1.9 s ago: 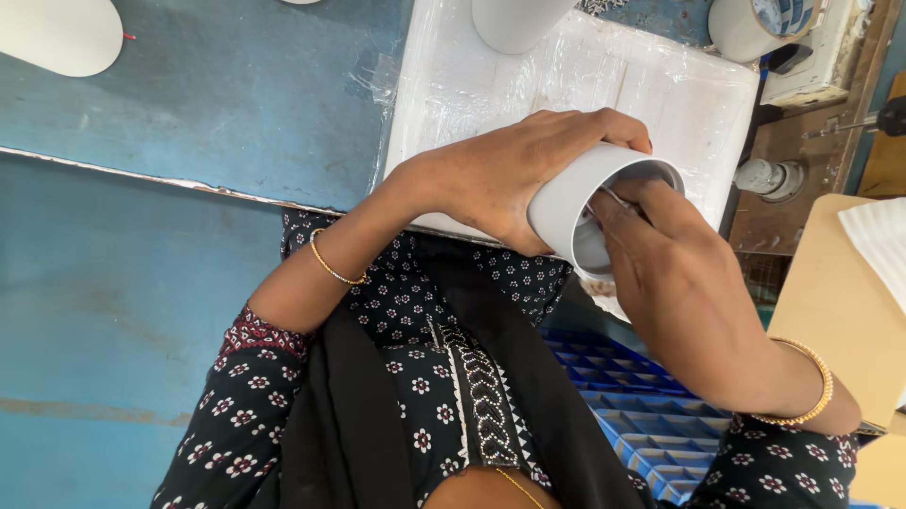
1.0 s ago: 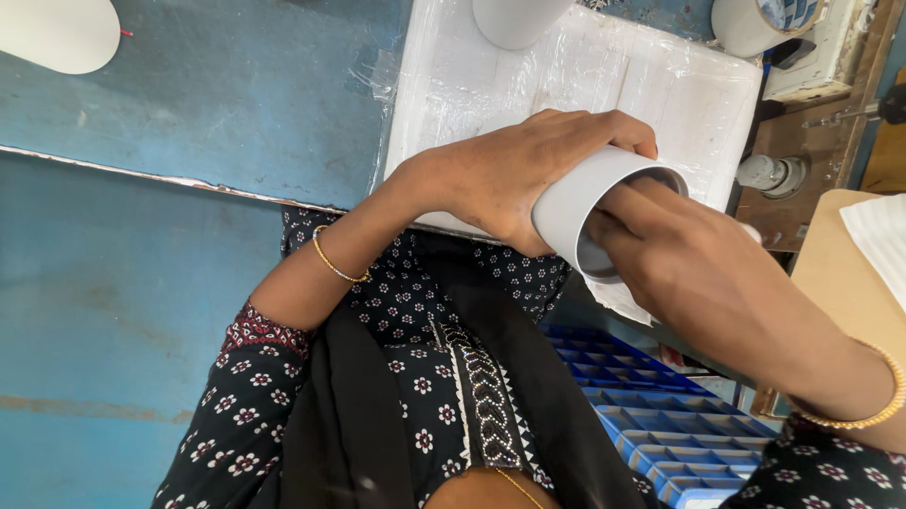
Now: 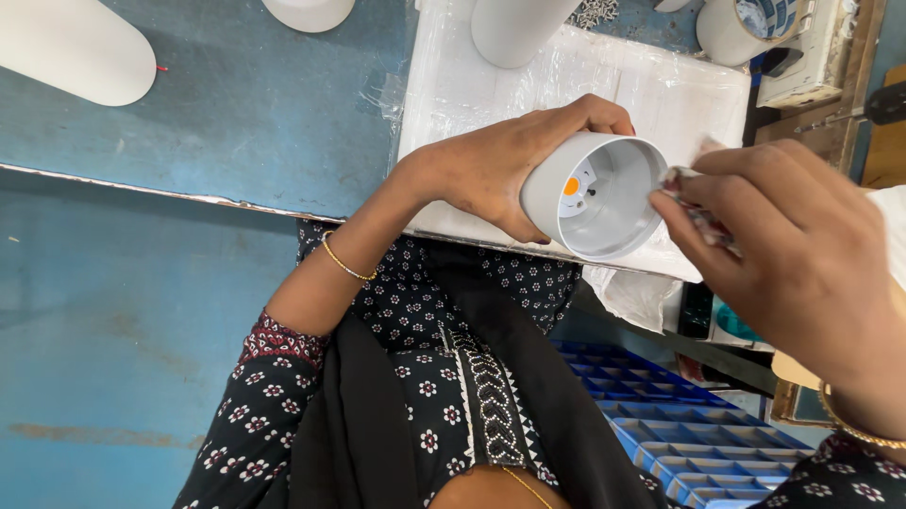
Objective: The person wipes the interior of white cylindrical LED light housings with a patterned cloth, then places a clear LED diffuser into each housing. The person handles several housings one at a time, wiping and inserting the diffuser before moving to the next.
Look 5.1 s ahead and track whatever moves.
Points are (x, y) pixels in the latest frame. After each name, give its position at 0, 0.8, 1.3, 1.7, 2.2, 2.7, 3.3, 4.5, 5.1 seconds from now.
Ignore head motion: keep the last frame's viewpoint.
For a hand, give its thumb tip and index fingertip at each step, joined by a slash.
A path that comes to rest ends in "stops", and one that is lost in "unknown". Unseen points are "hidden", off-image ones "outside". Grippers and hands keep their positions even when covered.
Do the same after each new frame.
white cylindrical LED housing: (592, 194) (614, 199) (618, 209) (624, 200) (630, 199) (601, 213) (579, 144) (568, 202) (572, 208)
floral patterned cloth: (697, 198) (733, 185) (749, 179) (771, 173) (782, 201) (736, 272) (697, 233) (631, 268) (674, 240)
left hand: (549, 254)/(620, 140) (574, 252)/(659, 144) (588, 260)/(676, 160) (583, 250)/(670, 150) (607, 245)/(677, 148) (623, 256)/(624, 197) (606, 188)/(547, 82) (598, 233)/(569, 204) (598, 236)/(571, 208)
right hand: (658, 206)/(688, 187) (635, 244)/(620, 221) (681, 251)/(658, 233) (692, 244)/(644, 197) (686, 254)/(653, 217) (639, 289)/(620, 256) (736, 158)/(723, 127) (605, 239)/(605, 219) (597, 270)/(591, 246)

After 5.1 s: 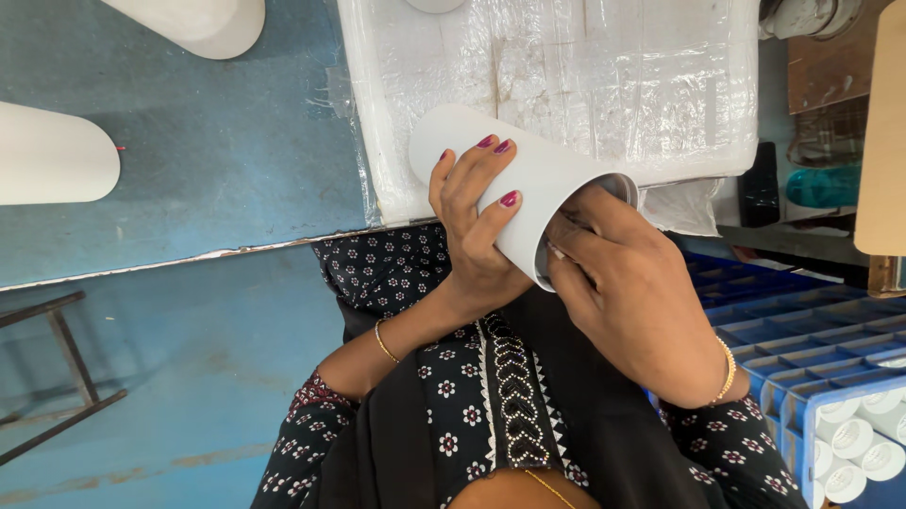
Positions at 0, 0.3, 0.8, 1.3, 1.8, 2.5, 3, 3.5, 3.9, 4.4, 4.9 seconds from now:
white cylindrical LED housing: (524, 192) (543, 207) (545, 190) (558, 168) (222, 108) outside outside stops
white cylindrical LED housing: (435, 4) (435, 4) (435, 4) (435, 4) (435, 4) outside outside outside stops
floral patterned cloth: (633, 212) (656, 191) (696, 154) (674, 77) (657, 20) outside outside outside outside outside (752, 63)
left hand: (560, 214)/(512, 203) (571, 227)/(518, 215) (572, 217)/(517, 198) (580, 199)/(494, 155) (359, 126)/(175, 122) outside outside outside outside outside (590, 21)/outside
right hand: (557, 260)/(546, 234) (573, 278)/(551, 241) (623, 267)/(628, 247) (710, 38)/(706, 44) (660, 26)/(668, 33) outside outside outside outside outside outside

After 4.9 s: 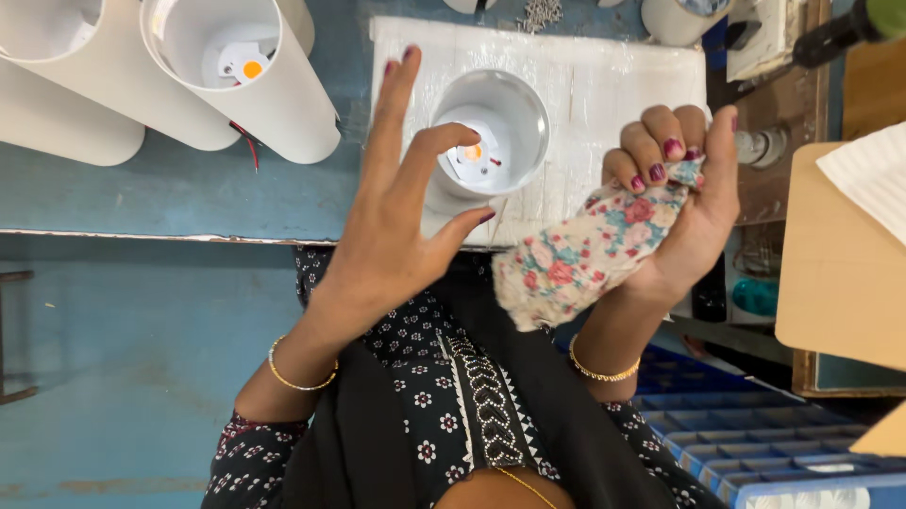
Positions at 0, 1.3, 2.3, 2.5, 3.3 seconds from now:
floral patterned cloth: (587, 254) (422, 278) (462, 236) (407, 234) outside
left hand: (477, 216)/(458, 155) (450, 247)/(435, 231) (424, 260)/(424, 256) (409, 263)/(419, 274) (444, 117)/(447, 97)
right hand: (744, 116)/(696, 180) (513, 296)/(470, 274) (511, 229)/(456, 242) (445, 242)/(416, 213) outside

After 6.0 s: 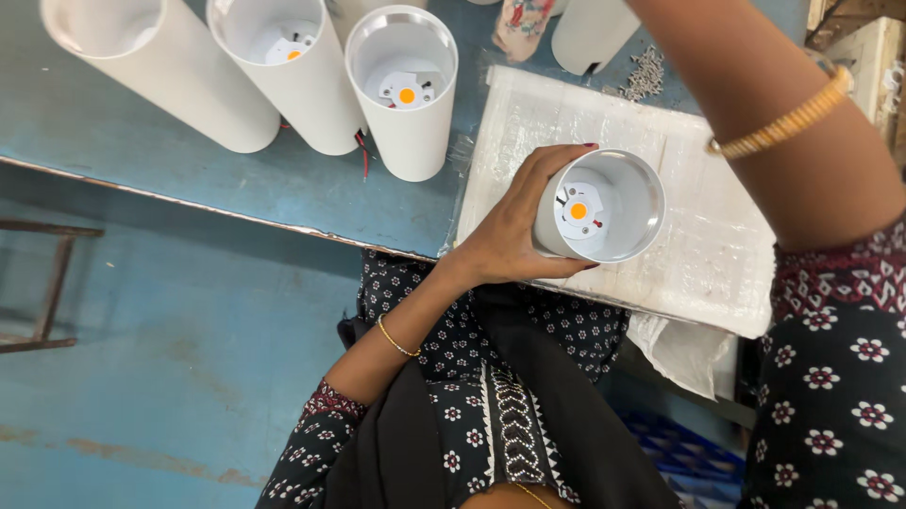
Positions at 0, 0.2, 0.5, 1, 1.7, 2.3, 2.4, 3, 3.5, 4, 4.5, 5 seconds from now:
white cylindrical LED housing: (599, 206) (599, 213) (621, 232) (636, 231) (636, 225) (637, 255) (641, 260) (654, 254) (661, 230) (662, 192) (653, 217) (654, 212)
floral patterned cloth: hidden (628, 78) (653, 248) (652, 239) (638, 250) (636, 281) (646, 278) (680, 269) (670, 243) (675, 210) (667, 227) (675, 232)
left hand: (589, 268)/(588, 151) (583, 275)/(591, 159) (597, 292)/(632, 177) (602, 290)/(651, 181) (603, 282)/(666, 179) (582, 296)/(676, 205) (585, 300)/(683, 215) (589, 294)/(680, 213) (599, 279)/(693, 185) (638, 258)/(666, 134) (610, 277)/(651, 163) (613, 284)/(669, 155)

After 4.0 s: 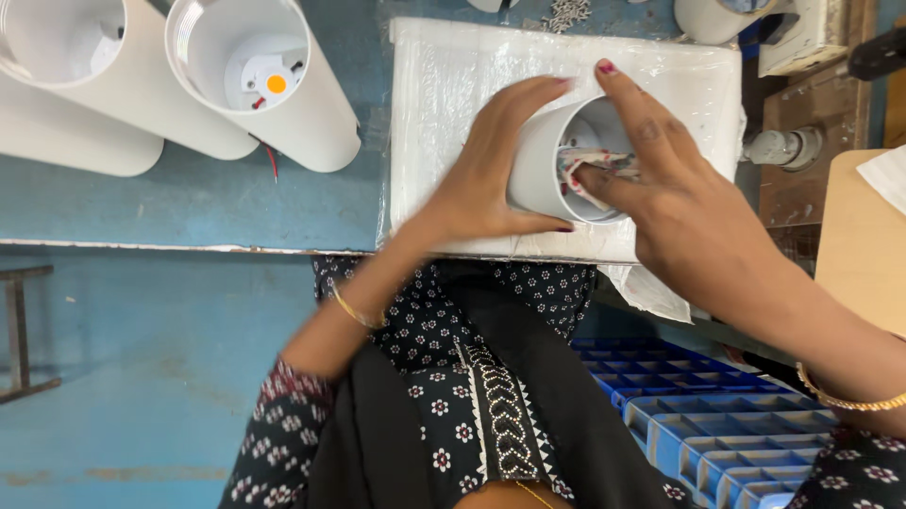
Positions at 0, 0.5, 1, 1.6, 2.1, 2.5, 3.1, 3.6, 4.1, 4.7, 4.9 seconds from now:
white cylindrical LED housing: (569, 163) (564, 189) (560, 192) (549, 227) (554, 211) (552, 236) (551, 227) (560, 234) (558, 229) stops
floral patterned cloth: (595, 173) (587, 193) (597, 197) (574, 227) (580, 217) (597, 214) (738, 237) (587, 233) (592, 232) (586, 240) (582, 240)
left hand: (570, 224)/(569, 95) (544, 250)/(558, 129) (543, 260)/(571, 121) (529, 274)/(560, 158) (577, 273)/(569, 143) (535, 282)/(561, 159) (529, 280)/(551, 159) (570, 288)/(580, 180) (579, 288)/(587, 177) (577, 281)/(579, 173) (577, 274)/(579, 173)
right hand: (643, 204)/(582, 179) (642, 223)/(577, 215) (636, 230)/(581, 213) (602, 263)/(566, 247) (615, 254)/(576, 232) (630, 271)/(606, 269) (705, 250)/(715, 233) (592, 256)/(580, 226) (593, 270)/(580, 239) (588, 279)/(579, 248) (584, 278)/(575, 248)

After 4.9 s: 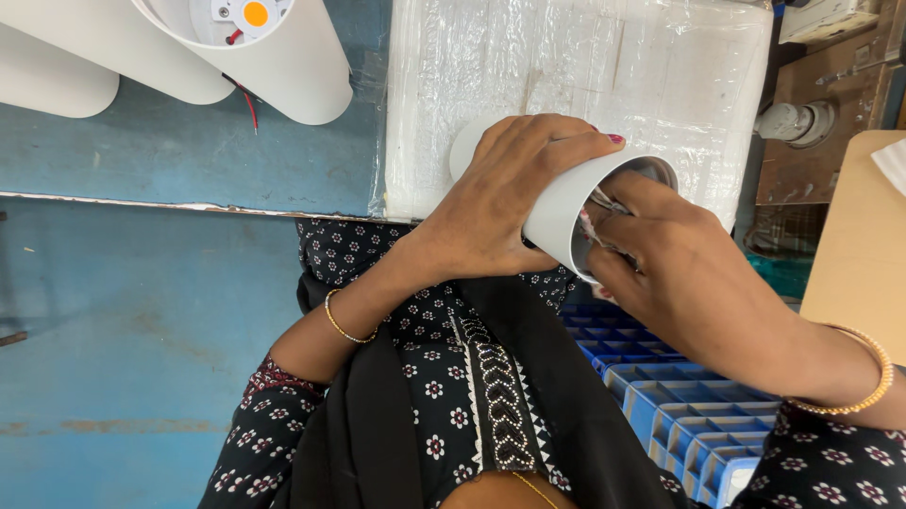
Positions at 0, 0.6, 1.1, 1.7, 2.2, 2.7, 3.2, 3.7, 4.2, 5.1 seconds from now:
white cylindrical LED housing: (569, 204) (566, 210) (564, 206) (563, 200) (566, 187) (567, 171) (547, 203) (559, 200) (557, 209) (547, 208)
floral patterned cloth: (595, 221) (579, 239) (681, 216) (586, 197) (574, 209) hidden hidden hidden (704, 172) hidden
left hand: (586, 256)/(604, 149) (581, 262)/(603, 156) (564, 260)/(584, 141) (555, 255)/(594, 136) (558, 237)/(596, 117) (559, 211)/(550, 120) (495, 245)/(581, 134) (562, 248)/(574, 146) (527, 252)/(595, 144) (521, 253)/(570, 144)
right hand: (594, 261)/(587, 228) (641, 272)/(607, 245) (642, 218)/(671, 213) (612, 246)/(582, 204) (620, 233)/(588, 200) (597, 222)/(581, 196) (607, 247)/(581, 226) (606, 252)/(592, 231) (649, 254)/(646, 236) (585, 238)/(560, 200)

